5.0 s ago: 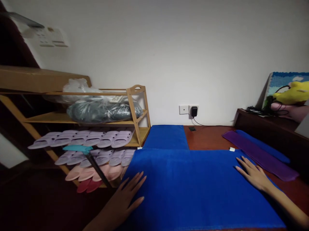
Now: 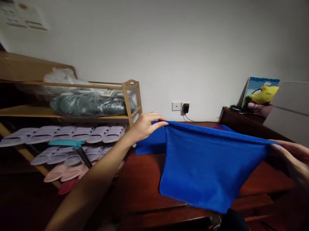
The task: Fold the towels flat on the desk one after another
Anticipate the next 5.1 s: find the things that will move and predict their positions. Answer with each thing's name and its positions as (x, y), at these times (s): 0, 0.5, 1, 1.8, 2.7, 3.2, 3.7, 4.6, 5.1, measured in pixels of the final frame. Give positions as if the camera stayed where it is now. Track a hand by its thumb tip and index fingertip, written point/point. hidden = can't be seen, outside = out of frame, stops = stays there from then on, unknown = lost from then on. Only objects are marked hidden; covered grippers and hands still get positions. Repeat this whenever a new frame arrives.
blue towel: (205, 164) (207, 157) (188, 170) (176, 177) (167, 163) stops
blue towel: (152, 142) (152, 142) (152, 142) (152, 142) (152, 142) (152, 142) (155, 129) (156, 129) (161, 132)
left hand: (168, 123)/(168, 124) (146, 112)/(146, 116) unknown

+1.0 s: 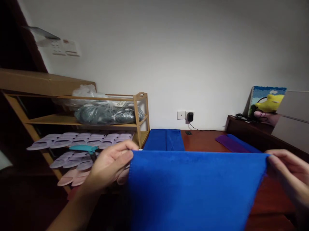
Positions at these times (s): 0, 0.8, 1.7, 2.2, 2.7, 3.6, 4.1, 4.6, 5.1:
blue towel: (190, 177) (181, 187) (172, 171) stops

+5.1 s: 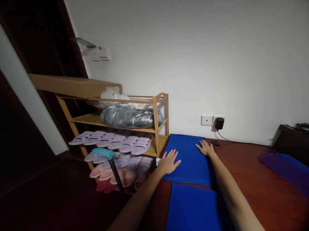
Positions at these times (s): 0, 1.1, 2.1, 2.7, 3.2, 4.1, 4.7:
blue towel: (197, 209) (197, 209) outside outside outside outside outside
right hand: (196, 144)/(199, 140) (188, 158)/(189, 150) (247, 202)/(250, 202) (242, 178)/(247, 183) (233, 168)/(240, 176) (233, 173)/(238, 178) (243, 168)/(241, 170)

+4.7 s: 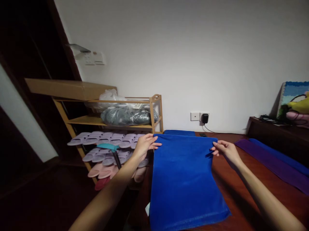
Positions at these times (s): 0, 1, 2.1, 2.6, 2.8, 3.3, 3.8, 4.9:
blue towel: (184, 178) (182, 147) (181, 143) (181, 147) (180, 148) (181, 150) (180, 149) (181, 146)
left hand: (160, 136)/(155, 137) (157, 117)/(155, 120) (162, 115)/(161, 117) (166, 120)/(165, 120) (166, 123)/(166, 122) (173, 137)/(171, 134) (174, 138)/(171, 134) (178, 149)/(176, 143)
right hand: (214, 142)/(215, 146) (211, 122)/(211, 125) (200, 121)/(201, 120) (195, 126)/(195, 126) (193, 129)/(194, 127) (189, 139)/(192, 135) (186, 143)/(187, 138) (274, 172)/(277, 166)

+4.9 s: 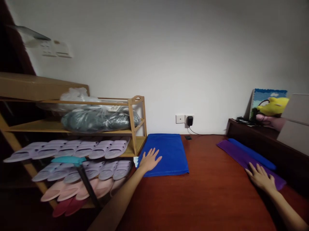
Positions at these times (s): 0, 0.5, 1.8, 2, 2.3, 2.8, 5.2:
purple towel: (249, 162) (238, 179) (220, 205) (219, 206) (220, 206) (207, 213) (169, 197)
left hand: (162, 157)/(159, 150) (159, 156)/(159, 152) outside/(211, 206) outside/(212, 214) outside/(210, 225) (172, 217)/(183, 217) (197, 222)/(195, 198)
right hand: (250, 171)/(252, 164) (230, 209)/(233, 196) (220, 178)/(213, 171) (207, 161)/(206, 154) (207, 164)/(208, 158) (223, 175)/(224, 170) (175, 142)/(176, 148)

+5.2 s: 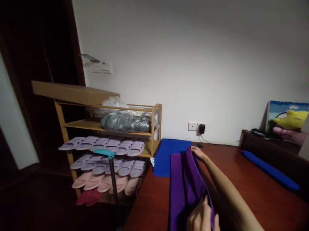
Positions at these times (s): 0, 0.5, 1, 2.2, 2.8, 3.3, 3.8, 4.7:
purple towel: (187, 189) (198, 183) (208, 186) (204, 200) (197, 200) (198, 197) (195, 200) (196, 199)
right hand: (188, 146)/(189, 152) (202, 153)/(200, 150) (211, 160)/(210, 156) (190, 168)/(187, 167) (176, 160)/(173, 158) (168, 172)/(167, 162) (194, 162)/(192, 157) (217, 161)/(216, 159)

